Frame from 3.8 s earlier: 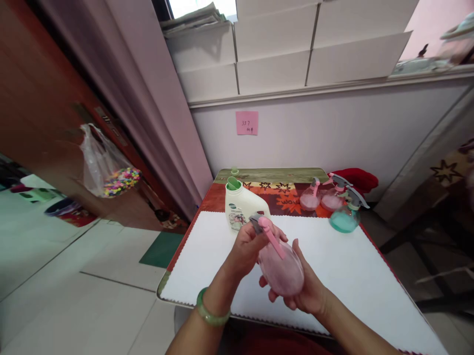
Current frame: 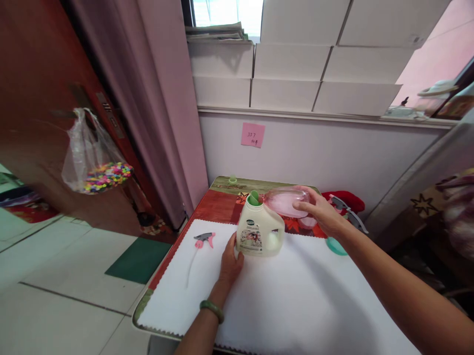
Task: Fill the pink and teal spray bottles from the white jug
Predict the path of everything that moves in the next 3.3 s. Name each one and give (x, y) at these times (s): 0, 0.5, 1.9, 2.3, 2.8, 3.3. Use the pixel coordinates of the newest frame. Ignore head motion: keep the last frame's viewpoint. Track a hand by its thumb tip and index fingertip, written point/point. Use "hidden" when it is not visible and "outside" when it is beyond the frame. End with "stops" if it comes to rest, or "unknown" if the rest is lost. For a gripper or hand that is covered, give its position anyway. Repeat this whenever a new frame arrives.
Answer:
translucent pink spray bottle body: (287, 201) (284, 199) (265, 177) (259, 174) stops
right hand: (293, 204)/(293, 189) (289, 198)/(290, 186) (262, 182)/(264, 158) (254, 179)/(255, 155) stops

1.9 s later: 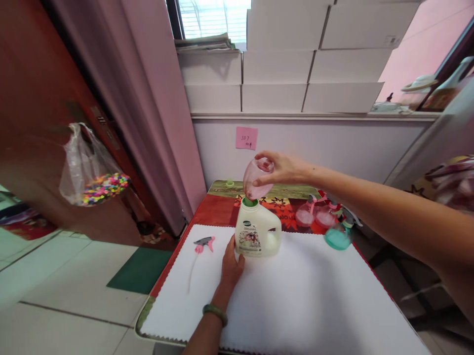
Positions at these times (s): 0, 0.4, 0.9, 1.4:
right hand: (254, 184)/(255, 160) (246, 181)/(247, 158) stops

